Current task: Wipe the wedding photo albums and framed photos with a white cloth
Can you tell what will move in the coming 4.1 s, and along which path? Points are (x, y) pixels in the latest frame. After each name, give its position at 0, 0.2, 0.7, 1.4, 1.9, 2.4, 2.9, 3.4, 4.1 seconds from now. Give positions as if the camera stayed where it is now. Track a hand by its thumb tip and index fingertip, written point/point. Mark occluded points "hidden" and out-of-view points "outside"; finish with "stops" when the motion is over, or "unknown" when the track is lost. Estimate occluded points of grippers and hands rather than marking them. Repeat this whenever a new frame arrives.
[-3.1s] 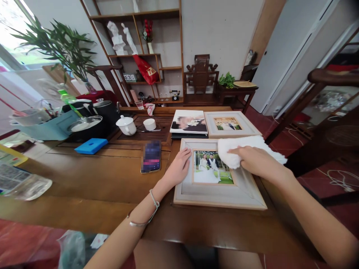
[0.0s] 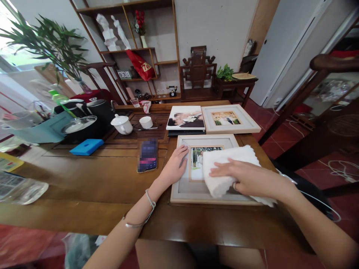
white cloth: (231, 168) (231, 151) (229, 151) (242, 178) (230, 169) (218, 192) (213, 169) (222, 180) (212, 167)
right hand: (240, 182)/(210, 176) (237, 163)/(211, 154) (231, 163)/(211, 156) (249, 191)/(225, 185) (232, 182)/(213, 175) (231, 207)/(204, 199) (211, 182)/(196, 172) (235, 188)/(213, 189) (221, 180)/(201, 175)

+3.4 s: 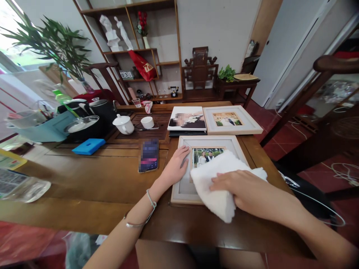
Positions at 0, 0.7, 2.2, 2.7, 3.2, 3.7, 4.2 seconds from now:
white cloth: (223, 182) (214, 168) (218, 148) (216, 139) (216, 159) (222, 140) (223, 150)
right hand: (236, 189)/(214, 190) (223, 181)/(202, 176) (215, 156)/(207, 158) (216, 145)/(202, 137) (217, 168)/(202, 171) (226, 146)/(210, 142) (220, 159)/(210, 159)

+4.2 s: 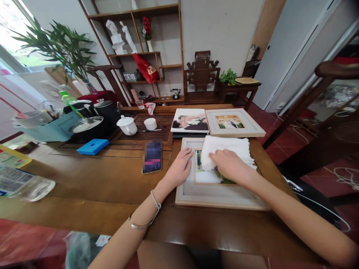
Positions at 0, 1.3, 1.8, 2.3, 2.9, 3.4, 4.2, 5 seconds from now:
white cloth: (227, 152) (238, 146) (235, 146) (246, 143) (235, 176) (236, 147) (237, 162) (237, 167)
right hand: (223, 161)/(213, 161) (239, 148)/(227, 148) (228, 152)/(221, 153) (248, 154)/(230, 148) (241, 182)/(220, 179) (235, 157)/(219, 151) (243, 174)/(224, 173) (248, 178)/(227, 177)

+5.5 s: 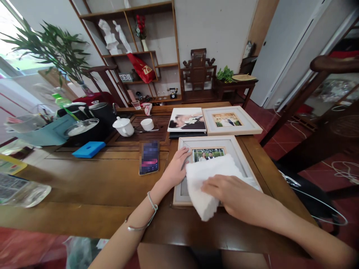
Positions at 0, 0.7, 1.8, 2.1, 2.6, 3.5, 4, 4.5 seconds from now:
white cloth: (216, 181) (221, 178) (220, 188) (219, 184) (221, 160) (220, 148) (226, 149) (224, 149)
right hand: (227, 195)/(203, 195) (229, 191)/(212, 192) (236, 197)/(214, 201) (229, 198)/(210, 198) (224, 171)/(212, 171) (230, 157)/(211, 150) (231, 160)/(216, 159) (229, 160)/(214, 156)

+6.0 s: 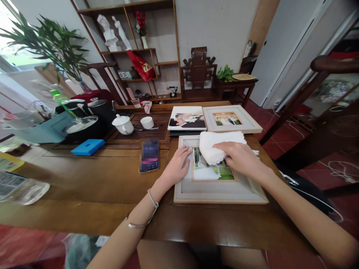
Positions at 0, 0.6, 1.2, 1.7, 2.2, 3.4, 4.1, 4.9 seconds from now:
white cloth: (223, 146) (221, 157) (220, 155) (235, 161) (227, 187) (226, 169) (217, 176) (218, 158)
right hand: (230, 155)/(214, 151) (229, 164)/(212, 165) (223, 165)/(213, 169) (239, 172)/(223, 173) (236, 191)/(217, 191) (237, 176)/(218, 180) (229, 184)/(207, 186) (225, 171)/(204, 170)

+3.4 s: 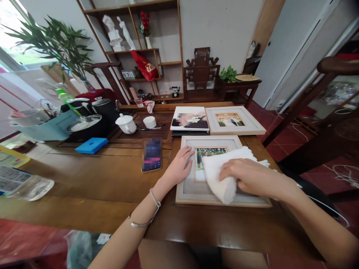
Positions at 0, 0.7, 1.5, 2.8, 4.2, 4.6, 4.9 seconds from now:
white cloth: (229, 170) (220, 177) (220, 160) (231, 163) (228, 144) (224, 180) (228, 149)
right hand: (240, 178)/(221, 181) (231, 186)/(209, 187) (228, 173)/(206, 171) (242, 173)/(220, 175) (230, 155)/(214, 152) (245, 185)/(221, 192) (238, 161)/(218, 158)

